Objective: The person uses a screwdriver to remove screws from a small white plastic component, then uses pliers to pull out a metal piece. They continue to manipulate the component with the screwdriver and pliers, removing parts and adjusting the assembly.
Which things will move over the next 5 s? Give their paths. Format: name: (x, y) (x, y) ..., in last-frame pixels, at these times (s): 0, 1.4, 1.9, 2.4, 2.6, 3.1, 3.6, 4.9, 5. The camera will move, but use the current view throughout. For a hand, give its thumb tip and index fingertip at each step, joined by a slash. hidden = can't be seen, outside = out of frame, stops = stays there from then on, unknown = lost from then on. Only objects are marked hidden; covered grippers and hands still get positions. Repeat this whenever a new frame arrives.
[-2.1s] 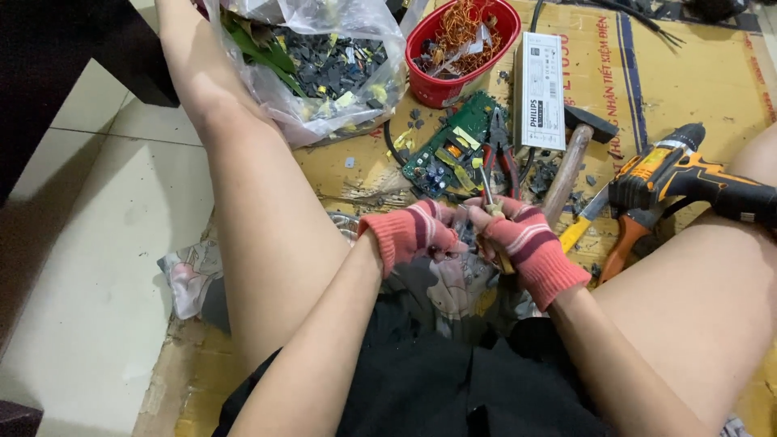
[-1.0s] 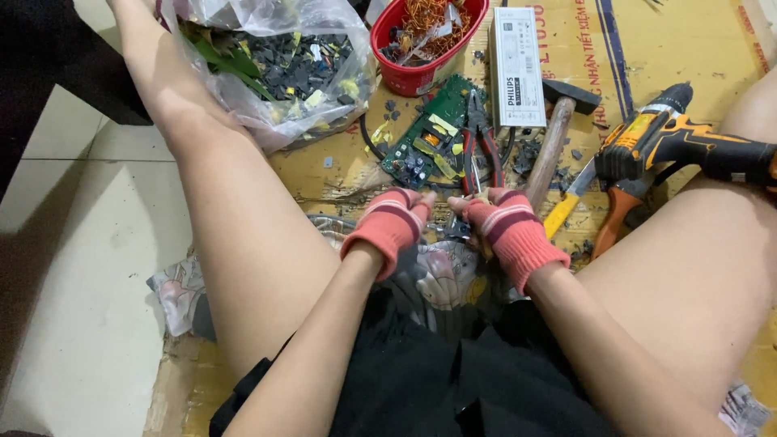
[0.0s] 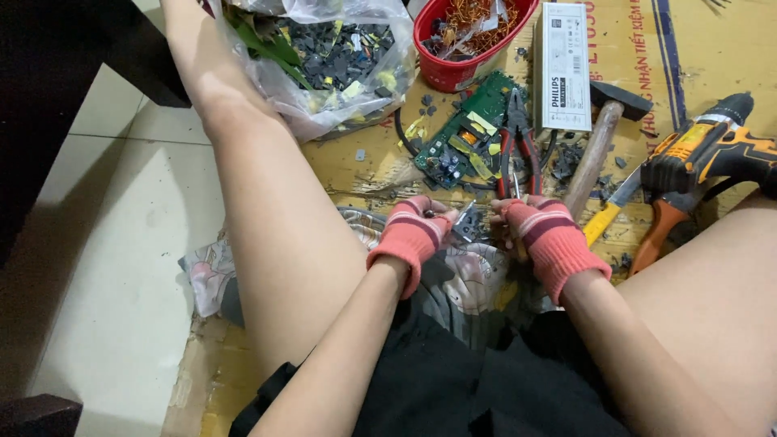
screwdriver with yellowish handle: (518, 204) (501, 257) (484, 256) (476, 254) (474, 257) (457, 255) (453, 248) (506, 254) (505, 254)
small gray-coated metal component: (471, 223) (447, 224) (442, 229) (439, 228) (437, 223) (435, 220) (427, 210) (469, 233) (466, 231)
left hand: (457, 217)/(447, 215) (443, 244)/(427, 230) (454, 249)/(429, 215) (445, 246)/(429, 215) (443, 244)/(430, 216) (440, 238)/(425, 209) (434, 231)/(419, 207) (478, 250)/(451, 226) (478, 250)/(449, 225)
right hand: (498, 209)/(498, 211) (500, 274)/(497, 252) (492, 266)/(484, 253) (482, 264)/(477, 250) (476, 275)/(470, 253) (456, 261)/(455, 248) (455, 247)/(451, 247) (522, 273)/(501, 258) (524, 269)/(508, 261)

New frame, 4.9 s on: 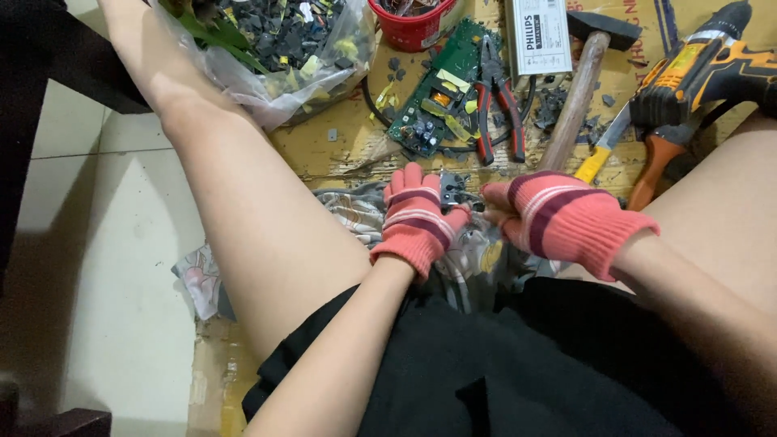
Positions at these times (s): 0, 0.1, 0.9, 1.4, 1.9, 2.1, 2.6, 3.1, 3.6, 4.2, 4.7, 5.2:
screwdriver with yellowish handle: (488, 211) (487, 211) (478, 210) (478, 207) (480, 200) (475, 193) (486, 197) (519, 157) (483, 152) (505, 148) (547, 132) (504, 205)
small gray-coated metal component: (453, 192) (450, 191) (454, 191) (451, 186) (454, 175) (449, 168) (451, 162) (445, 176) (460, 174) (468, 170) (446, 148) (445, 174)
left hand: (464, 209)/(434, 187) (463, 209)/(432, 186) (471, 210)/(438, 181) (462, 203)/(436, 180) (477, 194)/(440, 169) (474, 192)/(440, 175) (467, 186)/(440, 188) (463, 201)/(434, 200) (473, 201)/(442, 202) (473, 190)/(441, 192) (469, 174)/(429, 172) (473, 192)/(436, 184)
right hand: (505, 230)/(484, 216) (508, 226)/(492, 218) (478, 212)/(473, 203) (477, 219)/(468, 203) (491, 227)/(480, 205) (484, 228)/(480, 207) (489, 224)/(487, 201) (510, 168)/(507, 160) (469, 164)/(472, 167) (483, 147)/(483, 160) (518, 138)/(517, 125) (510, 226)/(501, 205)

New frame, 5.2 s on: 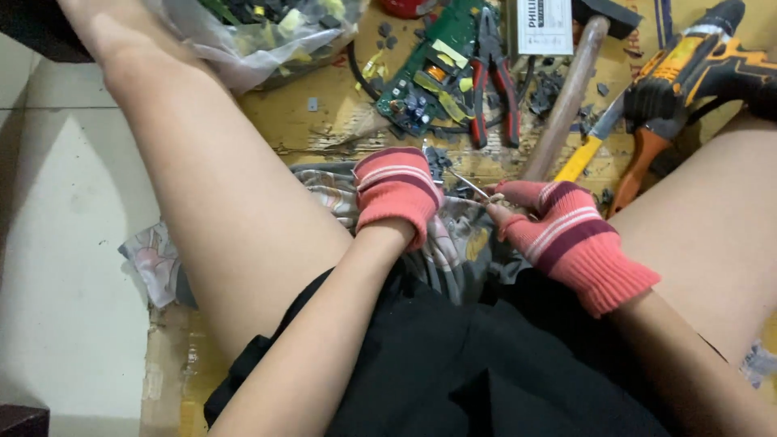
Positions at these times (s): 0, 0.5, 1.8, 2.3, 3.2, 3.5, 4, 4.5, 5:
screwdriver with yellowish handle: (495, 202) (491, 205) (465, 208) (438, 204) (489, 170) (499, 166) (492, 170) (516, 164) (475, 220)
small gray-coated metal component: (435, 166) (437, 181) (430, 176) (428, 180) (467, 164) (473, 162) (465, 166) (439, 149) (421, 186)
left hand: (463, 186)/(424, 177) (453, 186)/(418, 173) (444, 182)/(417, 161) (444, 174)/(418, 152) (440, 175)/(436, 172) (444, 174)/(439, 171) (460, 189)/(447, 187) (452, 180)/(428, 179) (423, 216)/(393, 203)
right hand: (501, 223)/(491, 201) (507, 210)/(493, 198) (474, 220)/(457, 201) (444, 214)/(434, 207) (477, 189)/(474, 183) (483, 190)/(481, 184) (472, 177)/(478, 180) (494, 162)/(494, 163) (475, 238)/(466, 217)

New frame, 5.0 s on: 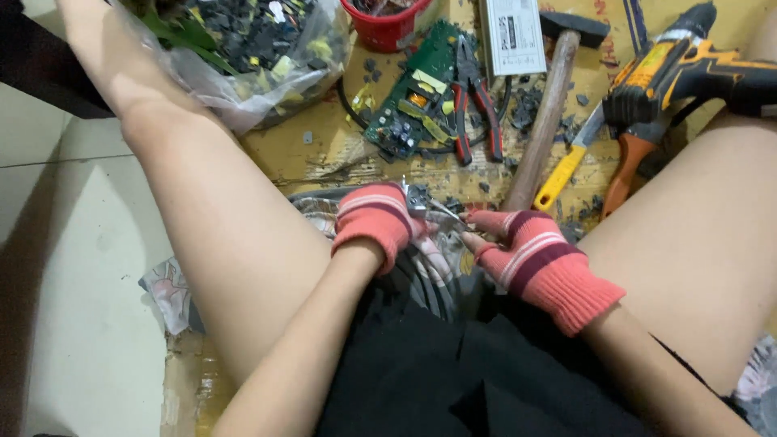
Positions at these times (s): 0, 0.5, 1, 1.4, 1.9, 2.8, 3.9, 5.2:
screwdriver with yellowish handle: (469, 227) (471, 228) (470, 234) (465, 234) (454, 234) (468, 207) (461, 196) (460, 233)
small gray-coated metal component: (416, 198) (416, 202) (416, 211) (415, 208) (420, 211) (422, 207) (441, 199) (403, 210)
left hand: (420, 227)/(392, 216) (404, 221)/(377, 226) (412, 234)/(380, 227) (405, 237)/(385, 220) (411, 233)/(385, 218) (397, 263)/(389, 222) (425, 275)/(404, 240) (410, 250)/(379, 227)
right hand: (469, 245)/(461, 225) (480, 240)/(475, 226) (486, 245)/(472, 231) (473, 253)/(462, 237) (461, 246)/(452, 236) (465, 218)/(459, 206) (463, 218)/(447, 214) (459, 254)/(449, 229)

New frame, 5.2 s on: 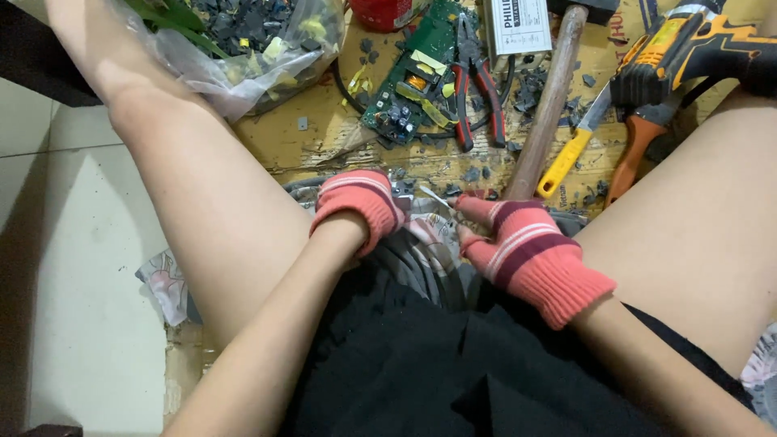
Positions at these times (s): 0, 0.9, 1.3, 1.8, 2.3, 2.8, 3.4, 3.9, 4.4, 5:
screwdriver with yellowish handle: (461, 217) (444, 220) (444, 220) (428, 218) (444, 220) (445, 216) (435, 210) (447, 193) (462, 181) (499, 161)
small gray-coated metal component: (402, 194) (401, 197) (401, 194) (404, 195) (406, 191) (406, 192) (407, 193) (416, 196) (417, 196) (424, 177)
left hand: (409, 235)/(378, 212) (412, 222)/(362, 211) (413, 227)/(368, 208) (417, 224)/(374, 209) (421, 225)/(374, 208) (421, 227)/(381, 207) (423, 225)/(379, 211) (426, 233)/(384, 222) (429, 228)/(387, 216) (427, 241)/(386, 226)
right hand: (460, 239)/(450, 213) (454, 230)/(436, 214) (453, 235)/(435, 220) (436, 236)/(421, 218) (451, 233)/(437, 221) (451, 228)/(438, 214) (440, 226)/(428, 221) (449, 213)/(434, 196) (458, 192)/(446, 171) (492, 178)/(496, 159)

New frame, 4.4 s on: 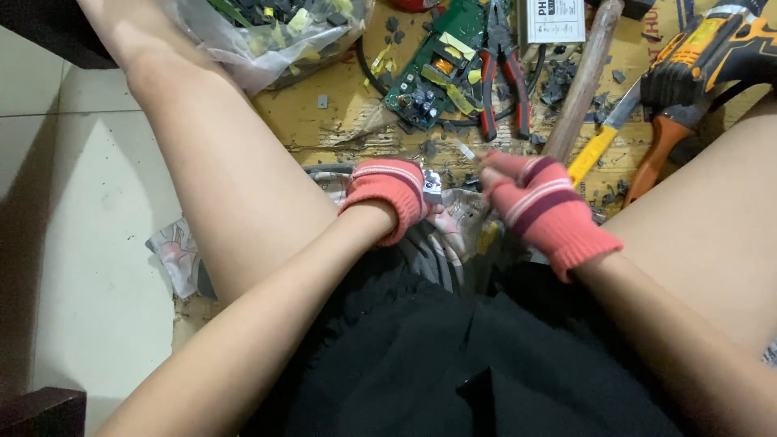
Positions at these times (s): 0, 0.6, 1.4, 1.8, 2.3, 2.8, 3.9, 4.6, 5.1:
screwdriver with yellowish handle: (483, 169) (522, 150) (470, 194) (451, 198) (459, 192) (446, 196) (458, 200) (476, 184) (470, 182)
small gray-coated metal component: (431, 183) (440, 165) (428, 173) (430, 185) (426, 182) (428, 181) (427, 172) (433, 180) (452, 197)
left hand: (442, 216)/(399, 203) (440, 229)/(398, 212) (441, 215)/(401, 196) (434, 216)/(397, 194) (432, 214)/(397, 191) (432, 214)/(399, 191) (436, 226)/(403, 196) (428, 212)/(401, 182) (427, 195)/(418, 192)
right hand: (479, 180)/(467, 159) (514, 167)/(518, 149) (477, 194)/(471, 192) (461, 221)/(461, 219) (473, 215)/(470, 218) (456, 221)/(446, 224) (466, 221)/(455, 207) (498, 200)/(467, 185) (483, 189)/(473, 183)

